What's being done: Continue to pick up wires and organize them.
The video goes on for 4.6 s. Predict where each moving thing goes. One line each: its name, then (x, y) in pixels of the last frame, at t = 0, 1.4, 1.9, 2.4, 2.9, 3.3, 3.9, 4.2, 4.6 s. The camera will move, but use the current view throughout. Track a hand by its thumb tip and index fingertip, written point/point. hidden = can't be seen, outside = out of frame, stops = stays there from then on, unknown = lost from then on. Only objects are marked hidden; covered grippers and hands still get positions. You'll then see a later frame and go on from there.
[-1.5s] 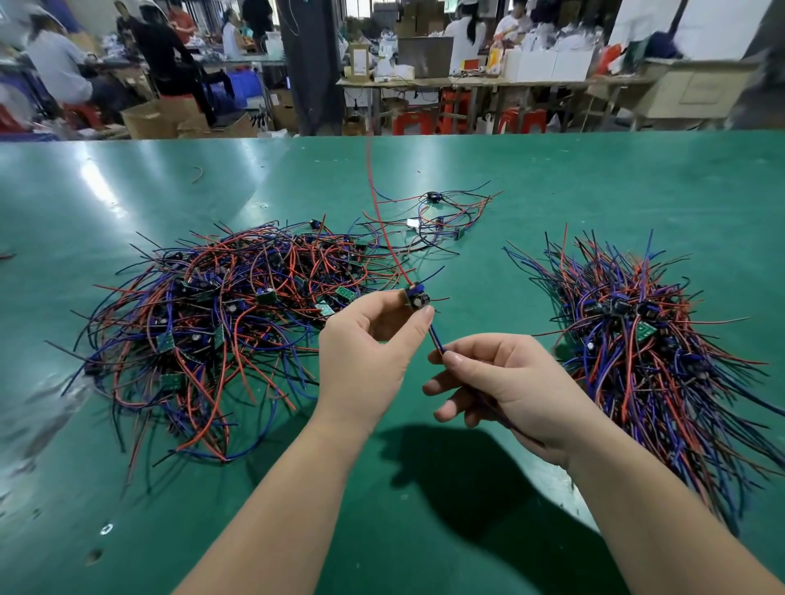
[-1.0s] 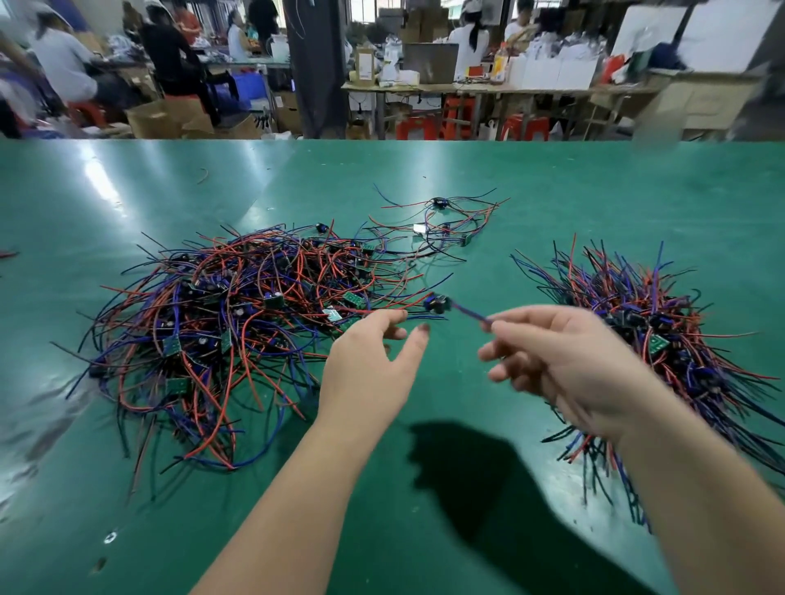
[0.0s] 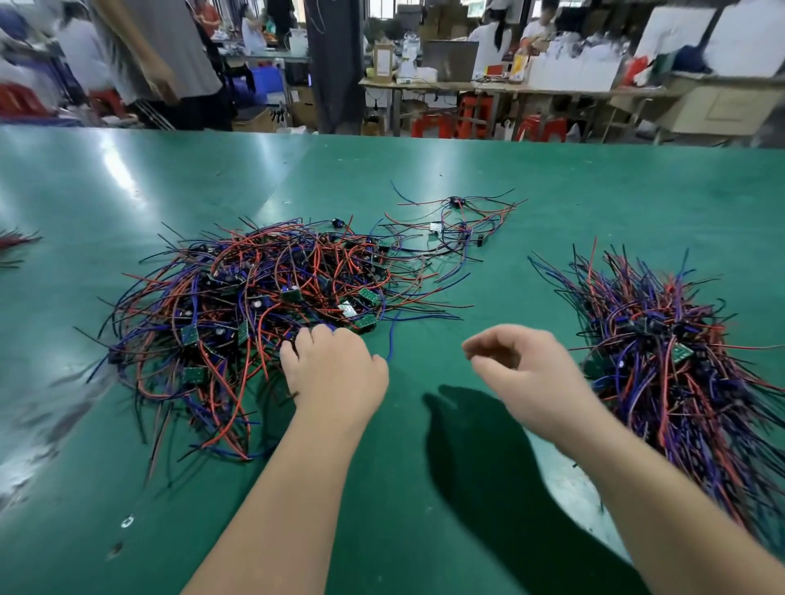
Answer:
small circuit board with red, blue and black wires: hidden (520, 321) (510, 331) (481, 228) (458, 232) (458, 232) hidden hidden hidden
small circuit board with red, blue and black wires: hidden (425, 310) (425, 310) (425, 310) (422, 308) (417, 283) (437, 325) (452, 318) (498, 210)
left hand: (368, 351)/(342, 347) (491, 345)/(505, 336) (479, 342)/(499, 360) (423, 340)/(421, 316) (418, 346)/(427, 324) (414, 309)/(423, 308) (441, 295)/(445, 280) (421, 290)/(420, 295) (398, 338)/(406, 327)
right hand: (474, 361)/(460, 355) (567, 298)/(555, 282) (564, 281)/(550, 285) (492, 219)/(496, 222) (414, 316)/(415, 302) (405, 296)/(411, 279) (449, 339)/(440, 318) (456, 327)/(448, 318) (496, 219)/(497, 213)

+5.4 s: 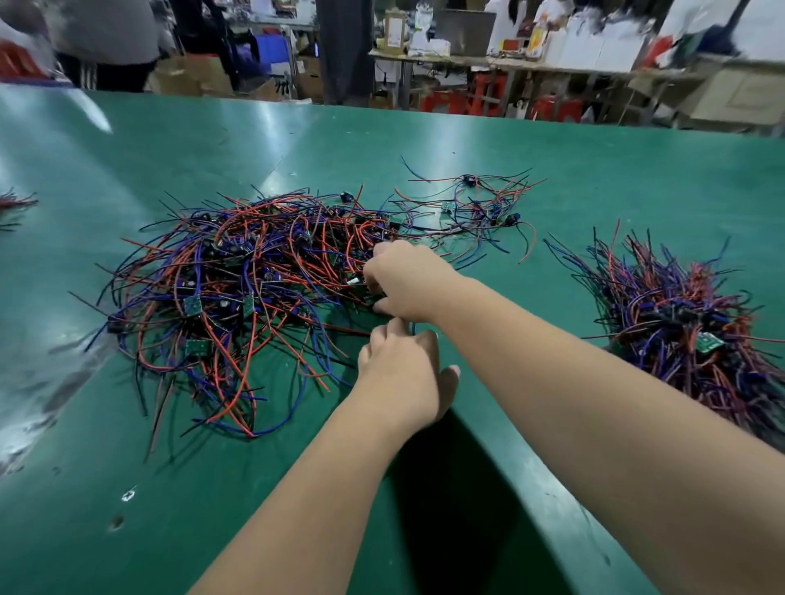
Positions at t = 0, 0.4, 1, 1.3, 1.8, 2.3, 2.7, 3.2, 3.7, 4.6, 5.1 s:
small circuit board with red, blue and black wires: (374, 288) (383, 248) (552, 263) (515, 301) (492, 336) (508, 349) (522, 408) (556, 352) (549, 318) (534, 424) (521, 380)
left hand: (454, 362)/(430, 339) (454, 353)/(438, 317) (376, 286)/(404, 272) (486, 298)/(494, 316) (487, 334)/(496, 337) (502, 358)/(497, 355) (534, 392)/(523, 388) (544, 331)/(559, 335) (527, 353)/(524, 319) (530, 415)/(533, 415) (516, 371)/(512, 369)
right hand: (372, 299)/(369, 277) (369, 250)/(372, 248) (562, 253)/(521, 257) (511, 290)/(500, 299) (483, 310)/(475, 318) (498, 328)/(499, 323) (599, 274)/(606, 266) (560, 292)/(550, 293) (551, 289)/(537, 282) (551, 284)/(556, 285) (586, 280)/(562, 294)

